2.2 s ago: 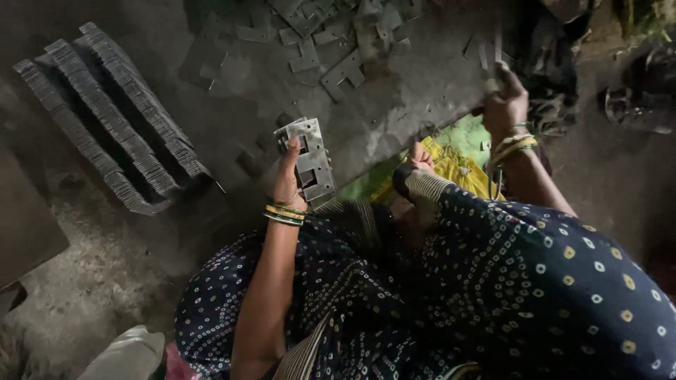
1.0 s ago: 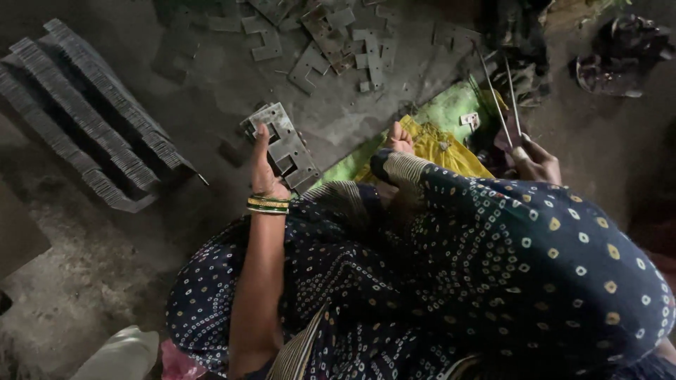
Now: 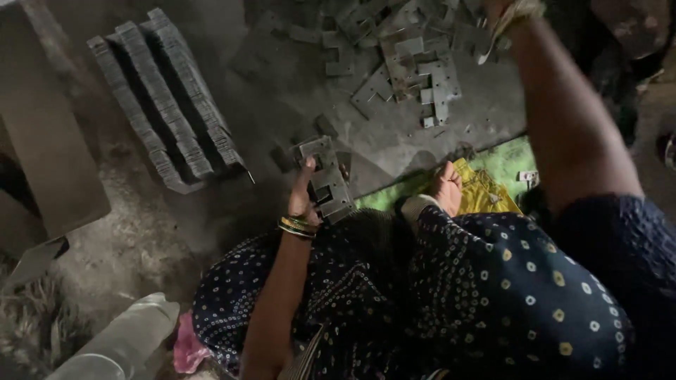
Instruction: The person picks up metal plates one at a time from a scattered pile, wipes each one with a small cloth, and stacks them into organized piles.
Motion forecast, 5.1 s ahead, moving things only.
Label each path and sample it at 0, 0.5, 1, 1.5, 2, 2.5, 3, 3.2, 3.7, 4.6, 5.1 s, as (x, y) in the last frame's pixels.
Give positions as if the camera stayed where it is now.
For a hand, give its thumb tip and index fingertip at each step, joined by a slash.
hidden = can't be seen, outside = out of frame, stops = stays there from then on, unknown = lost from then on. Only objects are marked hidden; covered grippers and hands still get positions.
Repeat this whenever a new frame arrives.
stack of E-shaped metal plates: (325, 179) (317, 166) (305, 177) (317, 173) (312, 174) (314, 174) (318, 165) (315, 170) (316, 165) (326, 161) (325, 160)
thin metal rods: (528, 136) (499, 114) (447, 169) stops
left hand: (309, 159)/(321, 158) (297, 151)/(323, 147) (279, 160)/(304, 154) (288, 155)/(303, 142) (280, 159)/(289, 146) (276, 153)/(299, 139) (284, 155)/(305, 140) (278, 154)/(304, 143) (286, 155)/(308, 143) (293, 146)/(301, 133) (302, 147)/(315, 139)
right hand: (466, 51)/(476, 35) (517, 131)/(529, 104) (406, 123)/(419, 98) (377, 143)/(371, 130) (377, 108)/(381, 90) (349, 127)/(318, 116) (364, 142)/(350, 138) (373, 87)/(344, 70) (367, 110)/(362, 85) (385, 104)/(365, 87) (371, 115)/(355, 106)

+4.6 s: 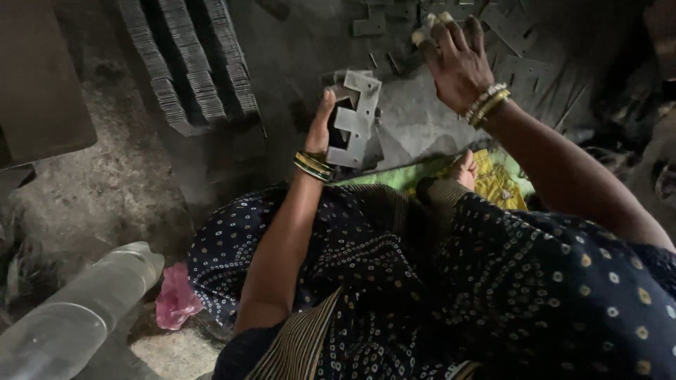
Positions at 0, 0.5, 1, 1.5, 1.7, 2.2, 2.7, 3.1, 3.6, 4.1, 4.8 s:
stack of E-shaped metal plates: (354, 121) (354, 120) (348, 125) (345, 122) (348, 120) (347, 118) (339, 119) (338, 121) (353, 120) (350, 132) (354, 125)
left hand: (325, 97)/(332, 87) (335, 100)/(346, 96) (323, 101)/(355, 103) (323, 107)/(334, 101) (328, 113)/(340, 103) (320, 105)/(342, 102) (314, 105)/(339, 101) (310, 110)/(332, 105) (332, 112)/(356, 106) (338, 127)/(347, 128) (348, 122)/(361, 116)
right hand: (437, 68)/(423, 44) (426, 73)/(413, 59) (447, 100)/(478, 61) (430, 99)/(438, 73) (411, 61)/(434, 20) (405, 46)/(409, 3) (522, 46)/(537, 20) (505, 34)/(513, 20) (466, 82)/(462, 64) (517, 88)/(522, 51) (485, 59)/(477, 20)

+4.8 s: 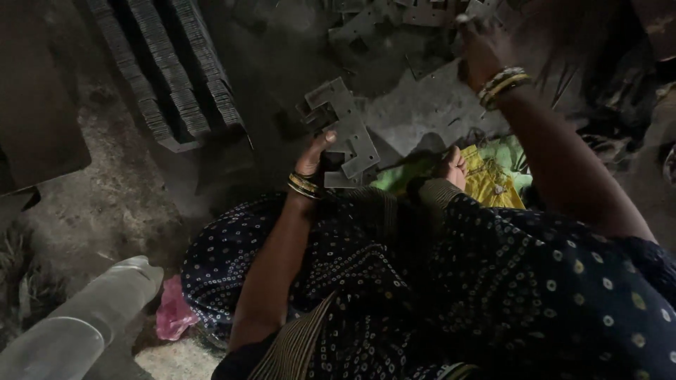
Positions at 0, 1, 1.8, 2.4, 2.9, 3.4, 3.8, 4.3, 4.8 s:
stack of E-shaped metal plates: (340, 134) (340, 126) (350, 127) (331, 135) (333, 124) (424, 112) (397, 113) (395, 107) (404, 113)
left hand: (333, 132)/(347, 124) (311, 120)/(334, 112) (313, 118)/(340, 109) (297, 116)/(331, 111) (313, 129)/(331, 118) (429, 138)/(417, 95) (387, 101)/(374, 89) (347, 86)/(367, 60) (371, 140)/(390, 83)
right hand: (473, 59)/(462, 21) (433, 81)/(440, 68) (438, 93)/(421, 76) (376, 86)/(370, 58) (353, 126)/(358, 86) (405, 141)/(424, 91) (416, 121)/(415, 87) (411, 137)/(430, 79) (427, 127)/(445, 89)

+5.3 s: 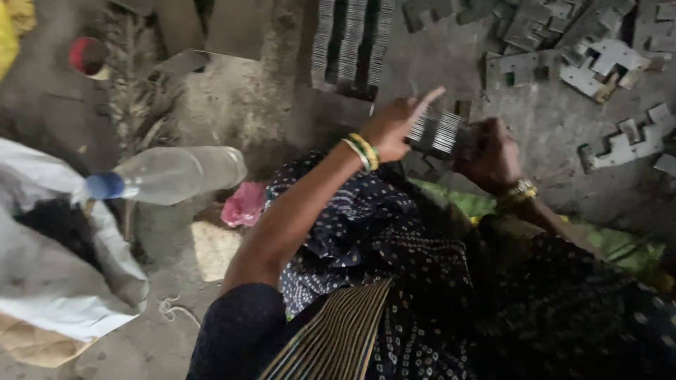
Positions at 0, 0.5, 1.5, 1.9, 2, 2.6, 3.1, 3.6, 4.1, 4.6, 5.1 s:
stack of E-shaped metal plates: (438, 133) (353, 95) (355, 78) (357, 87) stops
dark E-shaped metal plate: hidden hidden hidden hidden hidden hidden hidden (605, 153) (601, 143) (598, 151) (548, 164)
left hand: (400, 141)/(439, 86) (323, 116)/(311, 48) (339, 94)/(314, 29) (346, 96)/(314, 30) (349, 99)/(314, 26) (333, 19)/(308, 9) (469, 96)/(457, 63) (470, 121)/(465, 115) (499, 156)/(499, 154) (495, 153)/(495, 153) (490, 149)/(490, 152)
right hand: (450, 160)/(477, 127) (380, 123)/(402, 77) (376, 103)/(397, 67) (374, 113)/(393, 72) (382, 114)/(407, 66) (412, 86)/(425, 39) (605, 180)/(614, 163) (619, 169)/(616, 143) (618, 161)/(621, 141) (603, 170)/(626, 150) (568, 167)/(582, 159)

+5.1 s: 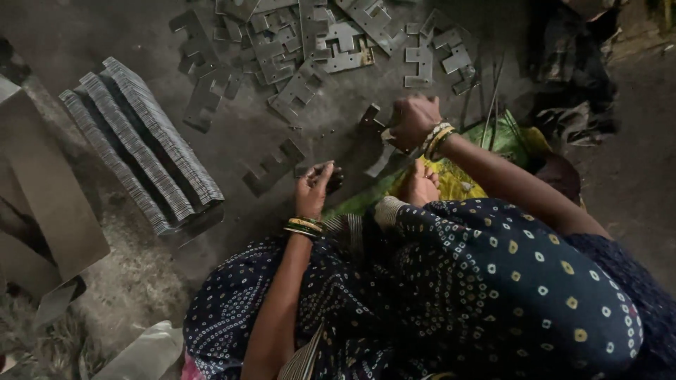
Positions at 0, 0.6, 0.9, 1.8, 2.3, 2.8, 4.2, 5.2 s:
small stack of E-shaped metal plates: (323, 177) (328, 171) (323, 168) (324, 163) (327, 168) (321, 171) (303, 174) (308, 172)
grey E-shaped metal plate: (456, 59) (459, 52) (419, 73) hidden hidden hidden hidden hidden
grey E-shaped metal plate: (419, 55) (419, 55) (419, 55) (410, 69) hidden hidden hidden hidden
left hand: (326, 166)/(331, 163) (326, 161)/(312, 154) (326, 165)/(314, 153) (320, 167)/(322, 159) (313, 163)/(322, 155) (316, 167)/(320, 153) (274, 161)/(316, 159) (305, 161)/(314, 158)
right hand: (392, 129)/(397, 114) (462, 60)/(478, 23) (430, 105)/(443, 71) (430, 79)/(439, 55) (407, 71)/(435, 30) (401, 107)/(393, 86) (389, 29)/(370, 18) (391, 116)/(387, 105)

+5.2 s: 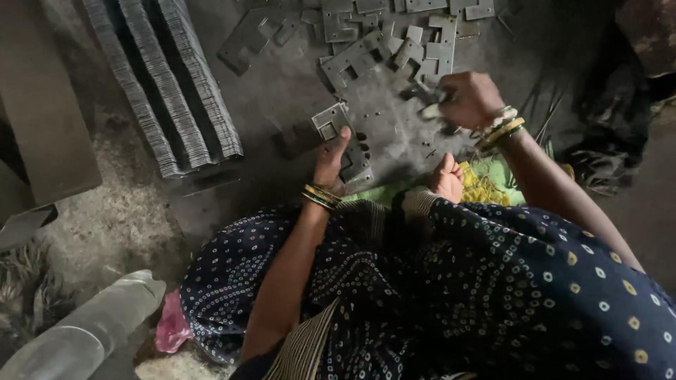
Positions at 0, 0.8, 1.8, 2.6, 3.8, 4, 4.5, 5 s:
small stack of E-shaped metal plates: (342, 146) (337, 148) (347, 154) (347, 145) (340, 148) (336, 147) (352, 149) (356, 149)
left hand: (343, 133)/(349, 133) (342, 139)/(347, 138) (325, 126)/(346, 126) (329, 127)/(348, 123) (328, 135)/(344, 133) (324, 132)/(338, 127) (328, 135)/(344, 131) (335, 128)/(356, 126)
right hand: (439, 108)/(437, 97) (385, 95)/(382, 67) (449, 45)/(459, 29) (429, 99)/(434, 91) (345, 57)/(335, 17) (361, 81)/(354, 43) (443, 85)/(437, 55) (424, 106)/(413, 97)

